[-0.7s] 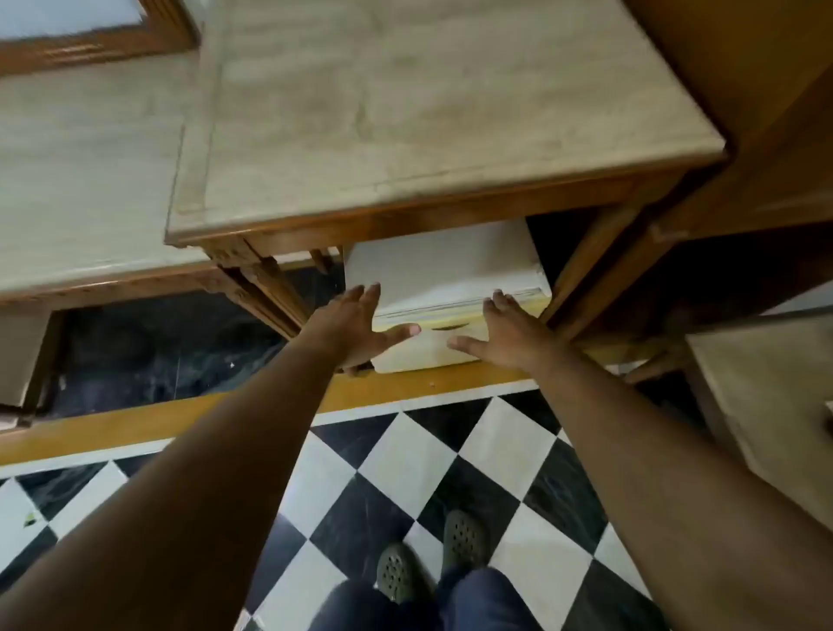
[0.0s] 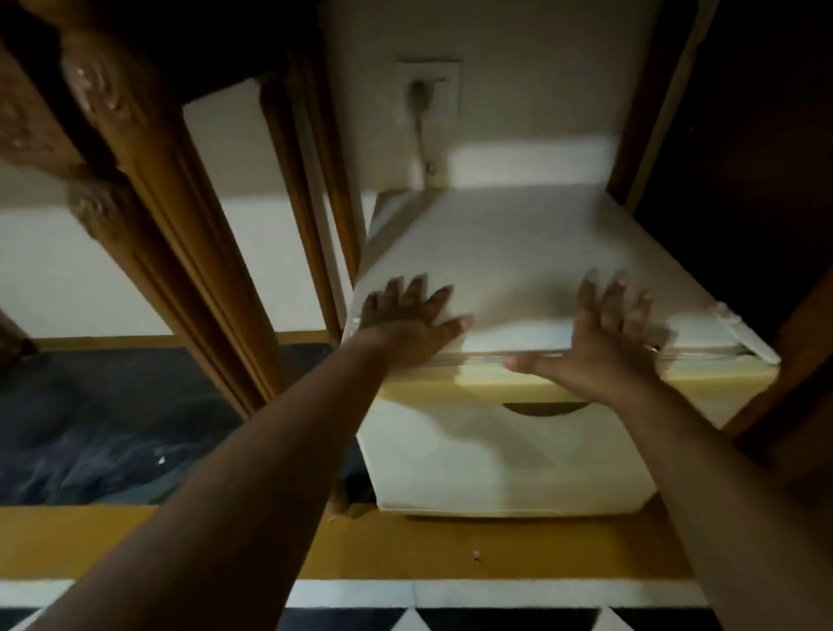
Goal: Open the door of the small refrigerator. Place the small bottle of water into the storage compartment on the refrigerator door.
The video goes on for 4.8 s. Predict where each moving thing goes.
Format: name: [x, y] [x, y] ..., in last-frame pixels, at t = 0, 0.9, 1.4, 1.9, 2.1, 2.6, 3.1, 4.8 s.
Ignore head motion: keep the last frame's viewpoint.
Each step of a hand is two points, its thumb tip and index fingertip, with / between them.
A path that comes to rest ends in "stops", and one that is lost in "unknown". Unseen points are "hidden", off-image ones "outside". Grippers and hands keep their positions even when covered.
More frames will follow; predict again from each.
small refrigerator door: [547, 436] [751, 608] outside outside stops
small water bottle with pink cap: hidden outside outside [717, 529] [696, 525] [679, 536] [683, 537] [676, 534]
small water bottle with pink cap: hidden outside outside outside outside outside outside [740, 589]
left hand: [467, 320]/[449, 281] [540, 325]/[520, 277] [642, 326]/[608, 284] [642, 327]/[608, 282] [642, 328]/[607, 281] [642, 327]/[606, 283] [642, 327]/[607, 281] [628, 327]/[593, 288]
right hand: [507, 362]/[589, 272] [751, 530]/outside outside [659, 530]/[728, 538] [659, 539]/[712, 529] [659, 536]/[687, 499] [663, 529]/[700, 497] [730, 567]/[764, 564]

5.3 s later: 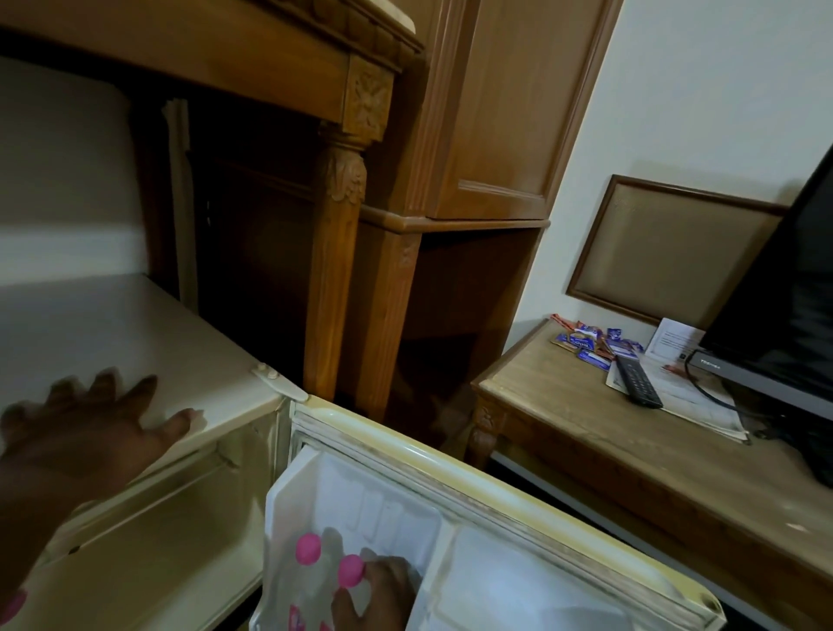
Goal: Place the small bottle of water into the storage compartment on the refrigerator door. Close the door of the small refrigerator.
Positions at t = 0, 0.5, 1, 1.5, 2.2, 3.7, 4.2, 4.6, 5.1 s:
small refrigerator door: [475, 559] [475, 559] [475, 559] [475, 559] [475, 559] [469, 581] [406, 613] [301, 575] [239, 536]
small water bottle with pink cap: [12, 605] [12, 605] [12, 605] outside outside outside outside hidden hidden
left hand: [188, 415]/[149, 380] [187, 406]/[143, 378] [65, 437]/[4, 438] [65, 434]/[3, 401] [62, 436]/[0, 409] [65, 428]/[15, 400] [125, 509]/[116, 469] unknown

